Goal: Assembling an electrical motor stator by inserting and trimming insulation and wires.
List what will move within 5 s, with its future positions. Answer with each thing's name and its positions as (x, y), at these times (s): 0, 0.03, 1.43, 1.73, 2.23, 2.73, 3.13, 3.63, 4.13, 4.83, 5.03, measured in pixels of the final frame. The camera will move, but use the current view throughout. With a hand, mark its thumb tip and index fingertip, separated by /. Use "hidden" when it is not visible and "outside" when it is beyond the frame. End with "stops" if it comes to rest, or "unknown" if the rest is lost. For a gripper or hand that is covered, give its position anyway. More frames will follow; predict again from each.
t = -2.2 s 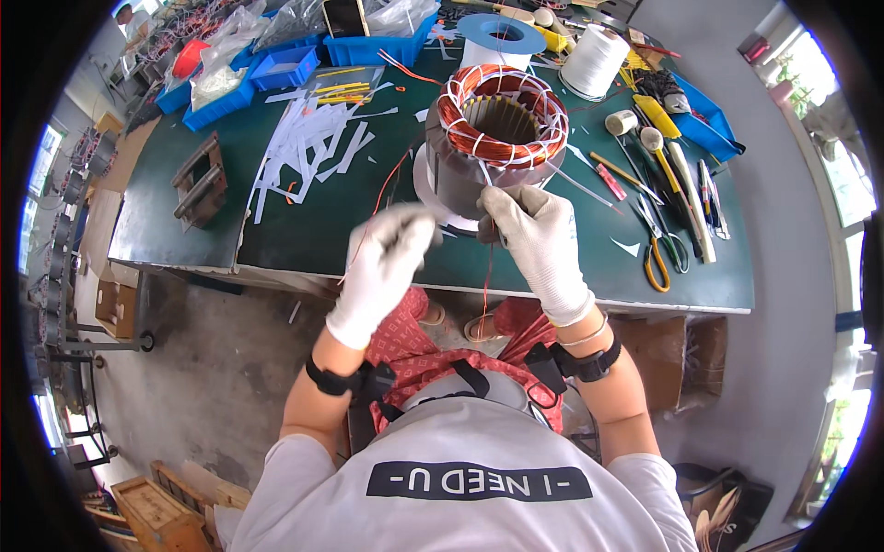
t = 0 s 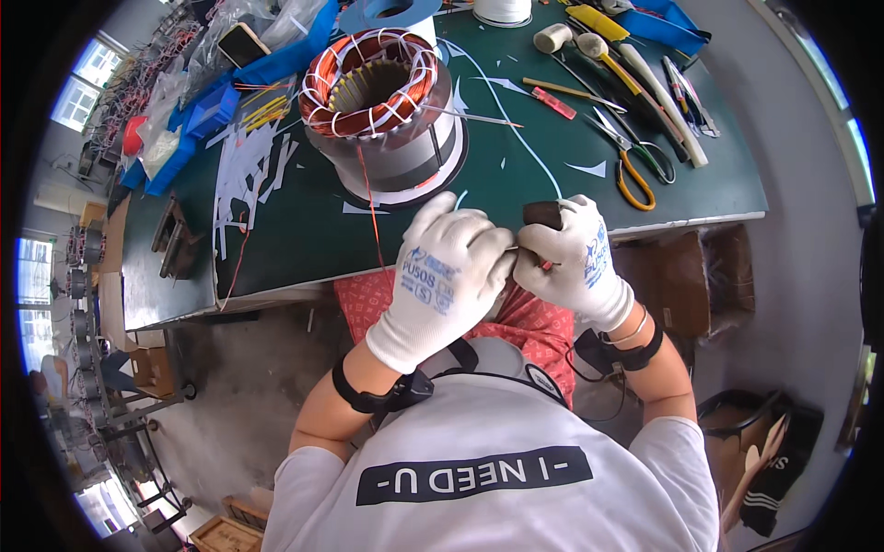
scissors with yellow and green handles: (630, 156) (630, 156) (555, 256) (553, 247) (587, 182) stops
white insulating sleeve: (518, 138) (519, 138) (500, 203) hidden hidden hidden outside (529, 108) hidden outside outside
dark brown sandpaper piece: (543, 214) (544, 214) (572, 266) (566, 250) (556, 221) (543, 190) outside outside outside hidden hidden
left hand: (500, 256)/(500, 242) (504, 253)/(502, 242) (490, 214)/(496, 213) (502, 217)/(506, 217) (489, 309)/(507, 292) (375, 227)/(392, 208) (427, 46)/(438, 22) (417, 63)/(421, 49) (403, 81)/(435, 89) (393, 76)/(435, 64) (393, 72)/(429, 58)
right hand: (520, 259)/(530, 254) (521, 258)/(531, 253) (539, 282)/(560, 264) (546, 279)/(568, 266) (502, 313)/(492, 268) (534, 212)/(532, 201) outside outside outside outside outside

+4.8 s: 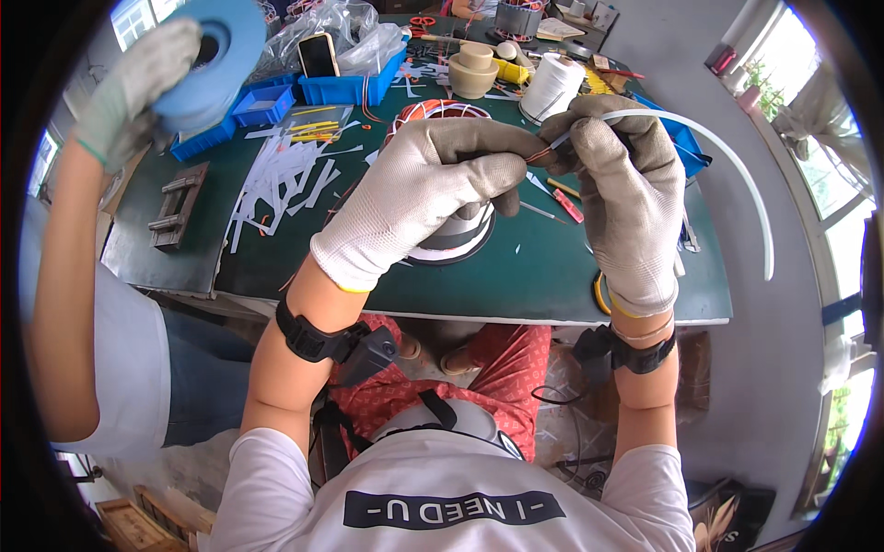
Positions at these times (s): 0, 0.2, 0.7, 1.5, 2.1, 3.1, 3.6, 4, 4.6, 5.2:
white insulating sleeve: (711, 141) (710, 145) (706, 136) (596, 133) (628, 122) (587, 74) (550, 70) (484, 86) (487, 79) (500, 131)
dark brown sandpaper piece: hidden hidden hidden (573, 114) (574, 116) (547, 112) hidden hidden hidden hidden
left hand: (524, 167)/(535, 163) (523, 164)/(533, 157) (519, 156)/(529, 151) (517, 207)/(514, 184) (526, 203)/(524, 195) (501, 199)/(508, 184) (480, 187)/(482, 191) (470, 198)/(463, 200) (447, 198)/(451, 176) (441, 192)/(432, 164)
right hand: (589, 128)/(572, 106) (585, 122)/(567, 102) (576, 116)/(558, 99) (530, 163)/(537, 160) (538, 184)/(534, 174) (532, 155)/(528, 156) (502, 156)/(499, 151) (476, 174)/(484, 171) (464, 162)/(469, 159) (455, 179)/(451, 171)

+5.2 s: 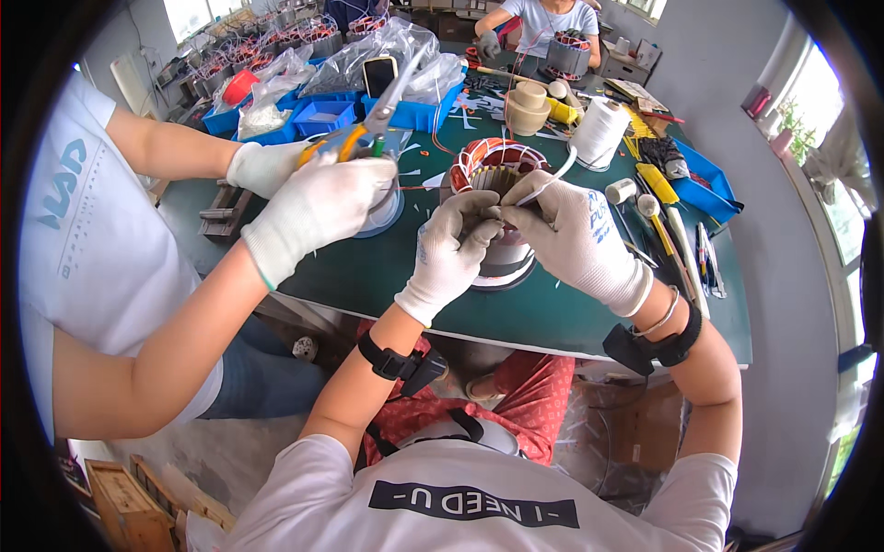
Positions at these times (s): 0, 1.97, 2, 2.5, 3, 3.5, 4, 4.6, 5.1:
white insulating sleeve: (555, 177) (520, 275) (521, 277) (508, 299) (490, 289) (481, 270) (497, 251) (440, 249) (451, 244)
dark brown sandpaper piece: hidden (538, 222) (540, 222) (533, 228) (532, 219) (507, 303) (596, 267) hidden hidden
left hand: (497, 225)/(490, 199) (484, 253)/(479, 239) (484, 253)/(479, 239) (489, 250)/(484, 226) (487, 249)/(479, 230) (475, 272)/(482, 242) (484, 242)/(495, 225) (502, 229)/(498, 200) (565, 499)/(605, 490)
right hand: (513, 215)/(510, 208) (492, 240)/(499, 230) (492, 240)/(498, 229) (489, 240)/(492, 229) (491, 244)/(493, 231) (465, 323)/(455, 294) (517, 296)/(529, 277) (566, 232)/(565, 223) (563, 255)/(568, 236)

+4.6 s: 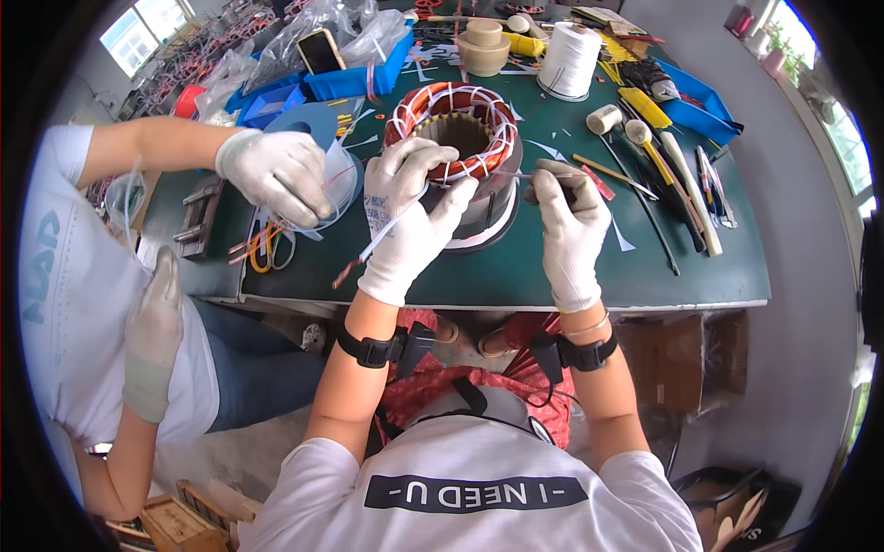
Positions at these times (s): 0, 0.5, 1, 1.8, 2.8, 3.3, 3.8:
dark brown sandpaper piece: hidden hidden (609, 195) (586, 219) (576, 235) (568, 198) (571, 163)
left hand: (463, 186)/(450, 153) (555, 507)/(592, 509) (511, 215)/(532, 195) (433, 268)/(418, 242) (438, 278)/(410, 238) (455, 249)/(392, 185) (469, 237)/(390, 177)
right hand: (539, 177)/(537, 165) (538, 204)/(542, 181) (563, 218)/(569, 220) (583, 221)/(578, 215) (552, 247)/(552, 236) (540, 251)/(535, 208) (532, 186)/(533, 171)

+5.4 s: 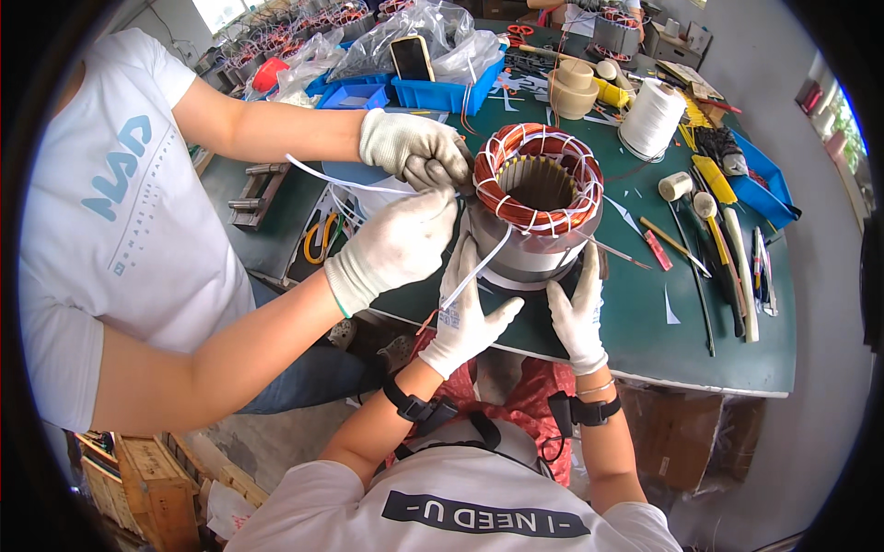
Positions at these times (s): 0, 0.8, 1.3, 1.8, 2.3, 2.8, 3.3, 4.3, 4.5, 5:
motor stator with copper windings: (535, 204) (533, 204) (532, 204) (530, 203) (526, 201) (507, 210) (525, 209) stops
dark brown sandpaper piece: hidden hidden (669, 223) (665, 255) (678, 300) (656, 309) (646, 295) (631, 249) (623, 229) (600, 185)
left hand: (515, 302)/(468, 239) (513, 300)/(470, 239) (508, 302)/(469, 243) (516, 300)/(471, 235) (483, 279)/(449, 236) (464, 308)/(445, 274) (484, 330)/(468, 317) (435, 347)/(417, 314) (416, 287)/(412, 274) (456, 171)/(463, 173)
right hand: (554, 286)/(592, 240) (578, 276)/(603, 242) (631, 222)/(634, 217) (622, 259)/(628, 255) (648, 314)/(660, 288) (621, 337)/(634, 295) (621, 332)/(626, 299) (624, 275)/(605, 260) (625, 218)/(625, 226) (573, 189)/(586, 191)

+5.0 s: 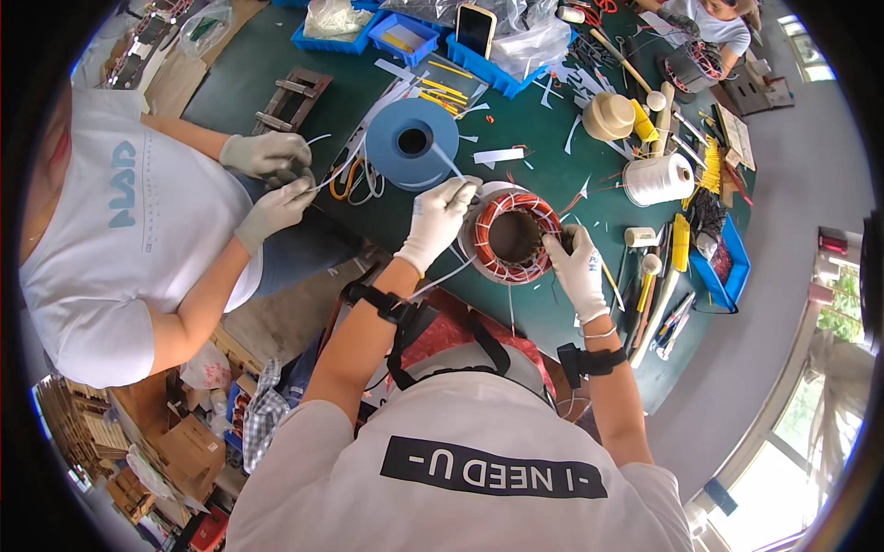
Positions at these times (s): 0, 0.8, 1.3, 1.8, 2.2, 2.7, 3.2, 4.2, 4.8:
dark brown sandpaper piece: (568, 240) (572, 216) (575, 247) (576, 276) (566, 319) (617, 302) (533, 296) hidden hidden
left hand: (472, 191)/(477, 187) (436, 238)/(426, 211) (487, 243)/(475, 218) (450, 312)/(449, 310) (529, 269)/(532, 269) (531, 286)/(530, 286) (528, 325)/(527, 330) (471, 331)/(473, 324) (438, 320)/(429, 307)
right hand: (547, 237)/(558, 234) (573, 215)/(569, 213) (761, 245)/(760, 238) (548, 280)/(546, 282) (547, 324)/(546, 320) (586, 313)/(586, 308) (531, 283)/(520, 293) (578, 339)/(565, 335) (588, 304)/(577, 295)

